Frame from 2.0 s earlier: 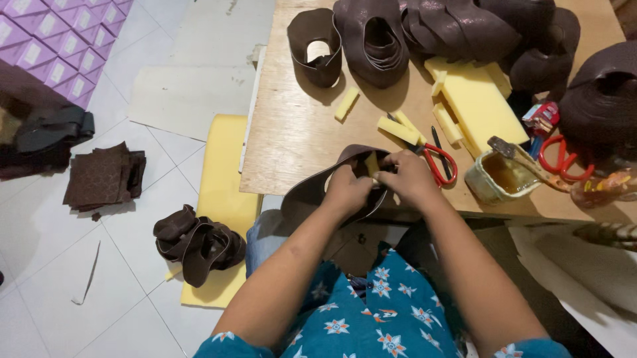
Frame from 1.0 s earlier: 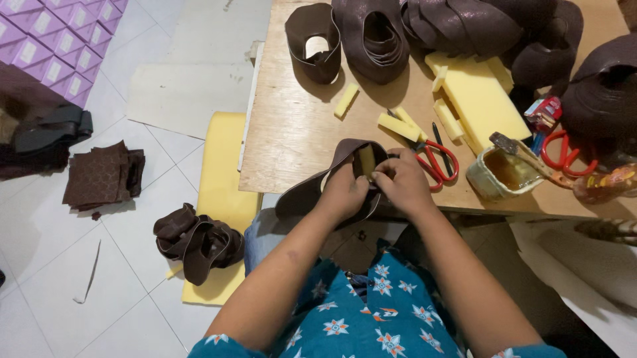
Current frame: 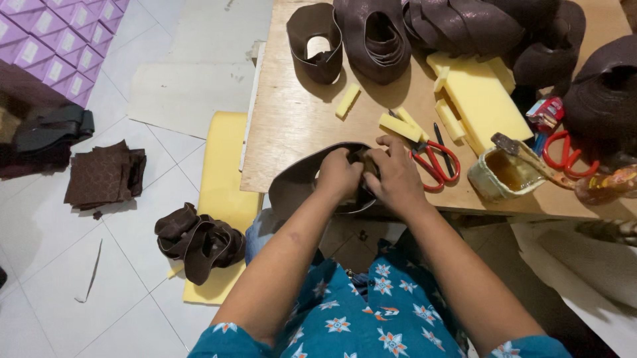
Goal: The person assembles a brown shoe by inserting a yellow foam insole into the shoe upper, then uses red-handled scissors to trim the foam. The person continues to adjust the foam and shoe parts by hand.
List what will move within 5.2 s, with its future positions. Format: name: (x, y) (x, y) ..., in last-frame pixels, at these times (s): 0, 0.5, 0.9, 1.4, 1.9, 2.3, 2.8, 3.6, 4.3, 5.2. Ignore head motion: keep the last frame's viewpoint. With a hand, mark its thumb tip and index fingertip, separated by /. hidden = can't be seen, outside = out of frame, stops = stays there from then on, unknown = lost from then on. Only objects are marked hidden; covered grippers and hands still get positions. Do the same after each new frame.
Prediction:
brown leather shoe upper: (317, 180) (321, 184) (320, 184) (321, 185) (325, 188) (320, 186) (326, 187) (334, 187) (357, 214) (357, 212)
yellow foam insert: (368, 166) (373, 190) (371, 192) (363, 164) (368, 172) (361, 163) (360, 166) (363, 168) hidden hidden
left hand: (362, 163)/(353, 156) (364, 175)/(364, 162) (360, 178)/(360, 160) (369, 176)/(348, 163) (365, 184)/(354, 200) (361, 172)/(353, 182) (360, 179)/(366, 179) (353, 173)/(352, 179) (354, 170)/(360, 166) (358, 170)/(349, 152)
right hand: (369, 177)/(372, 158) (377, 164)/(388, 152) (371, 167)/(375, 155) (371, 175)/(378, 160) (377, 183)/(378, 164) (372, 176)/(374, 163) (370, 169)/(371, 163) (366, 189)/(371, 164) (377, 178)/(371, 165) (368, 166)/(371, 158)

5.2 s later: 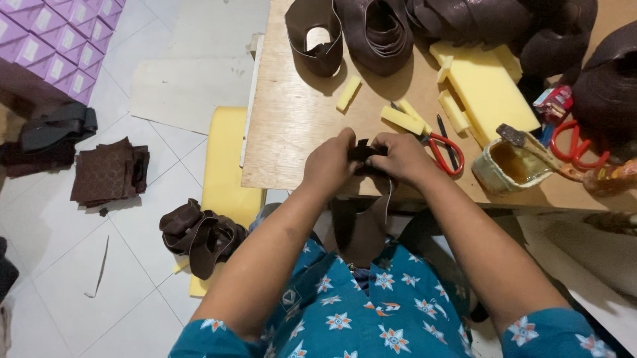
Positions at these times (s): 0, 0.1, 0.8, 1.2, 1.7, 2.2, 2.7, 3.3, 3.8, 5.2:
left hand: (360, 164)/(350, 146) (361, 160)/(347, 138) (359, 159)/(353, 154) (356, 163)/(357, 155) (358, 164)/(362, 151) (358, 168)/(372, 159) (360, 177)/(369, 162) (355, 173)/(362, 168) (355, 171)/(362, 166) (362, 168)/(362, 148)
right hand: (370, 160)/(373, 152) (368, 158)/(375, 152) (387, 175)/(387, 154) (383, 170)/(382, 159) (377, 180)/(378, 170) (389, 175)/(378, 158) (383, 166)/(377, 160) (379, 171)/(368, 165) (378, 174)/(378, 172) (385, 171)/(386, 159)

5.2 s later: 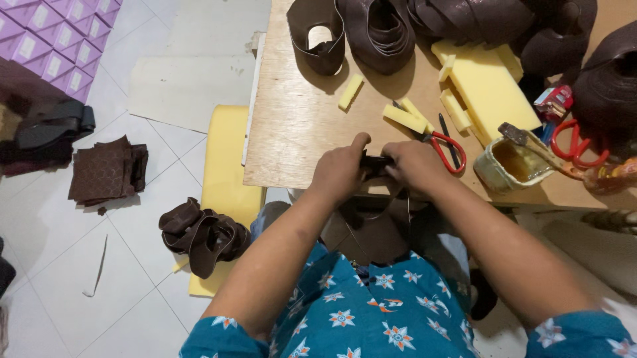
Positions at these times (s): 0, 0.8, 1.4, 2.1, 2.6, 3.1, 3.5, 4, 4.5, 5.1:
brown leather shoe upper: (369, 209) (363, 130) (322, 172) (364, 206) (358, 200) (319, 152) stops
left hand: (365, 166)/(365, 146) (345, 134)/(352, 114) (367, 155)/(353, 150) (342, 157)/(346, 156) (344, 156)/(344, 145) (373, 150)/(367, 156) (372, 155)/(365, 159) (377, 152)/(370, 153) (372, 152)/(367, 159) (366, 154)/(364, 158)
right hand: (387, 169)/(388, 158) (399, 149)/(399, 153) (376, 175)/(382, 160) (372, 161)/(366, 149) (368, 168)/(371, 162) (374, 169)/(373, 165) (381, 176)/(374, 170) (377, 170)/(378, 168) (377, 164)/(391, 161) (379, 164)/(379, 154)

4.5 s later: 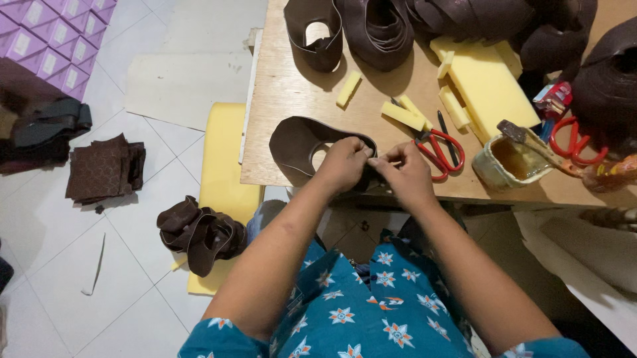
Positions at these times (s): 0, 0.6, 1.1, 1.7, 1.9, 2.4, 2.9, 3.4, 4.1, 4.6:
brown leather shoe upper: (317, 151) (316, 154) (316, 155) (317, 168) (317, 168) (318, 170) (318, 170) (318, 171) (321, 170) (324, 172)
black pen: (447, 136) (447, 136) (447, 136) (447, 136) (439, 117) (439, 110) (450, 87) (386, 144) (393, 152) (397, 160)
left hand: (370, 150)/(365, 157) (364, 152)/(362, 156) (372, 160)/(362, 158) (359, 162)/(357, 154) stops
right hand: (375, 162)/(389, 159) (378, 162)/(377, 152) (377, 165)/(377, 164) (379, 150)/(384, 144) (438, 115)/(445, 110) (434, 119)/(441, 114) (439, 92)/(447, 87) (372, 147)/(373, 140) (381, 155)/(380, 147) (392, 164)/(390, 155)

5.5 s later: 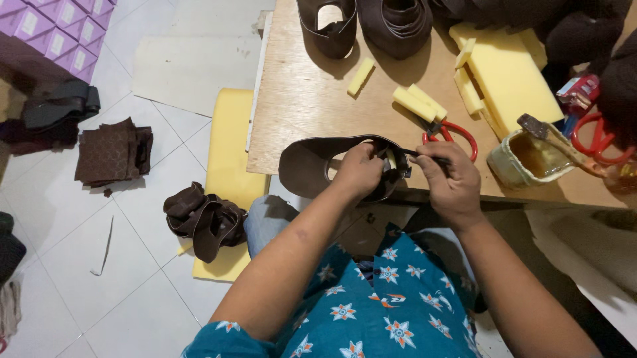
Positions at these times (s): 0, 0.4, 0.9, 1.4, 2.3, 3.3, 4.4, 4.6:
brown leather shoe upper: (336, 166) (337, 165) (340, 166) (342, 166) (343, 170) (345, 171) (332, 174) (366, 195)
black pen: (423, 156) (425, 170) (424, 181) (438, 173) (445, 161) (470, 145) (382, 130) (382, 130)
left hand: (381, 160)/(386, 156) (379, 160)/(382, 155) (383, 163)/(386, 156) (383, 162)/(385, 156) (392, 165)/(389, 157) (400, 180)/(402, 162) (396, 181)/(392, 161) (387, 150)/(389, 129)
right hand: (422, 159)/(422, 154) (416, 173)/(420, 167) (410, 182)/(414, 174) (427, 176)/(430, 169) (426, 159)/(416, 158) (465, 129)/(454, 135) (388, 145)/(396, 140) (396, 142)/(397, 133)

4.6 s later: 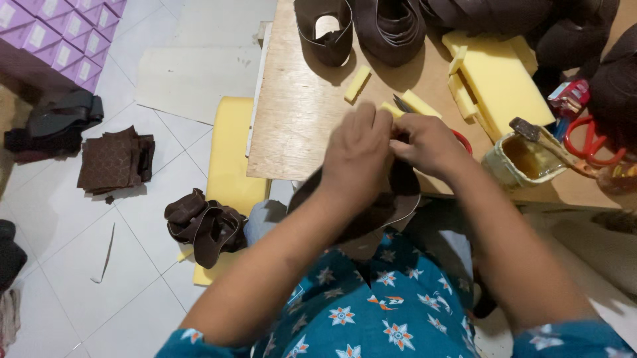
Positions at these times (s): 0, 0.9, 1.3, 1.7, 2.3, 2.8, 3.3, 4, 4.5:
brown leather shoe upper: (363, 197) (363, 214) (361, 212) (367, 213) (374, 207) (372, 213) (371, 216) (365, 220) (367, 219)
left hand: (382, 153)/(384, 132) (356, 180)/(357, 161) (361, 174)/(354, 164) (358, 169)/(355, 165) (357, 166)/(349, 165) (362, 171)/(352, 169) (357, 168)/(355, 161) (366, 187)/(369, 163) (370, 179)/(376, 167)
right hand: (392, 146)/(393, 137) (370, 173)/(373, 160) (373, 165)/(375, 156) (382, 179)/(384, 160) (398, 167)/(390, 150) (380, 168)/(377, 161) (386, 177)/(384, 167) (383, 181)/(380, 168) (395, 186)/(391, 169)

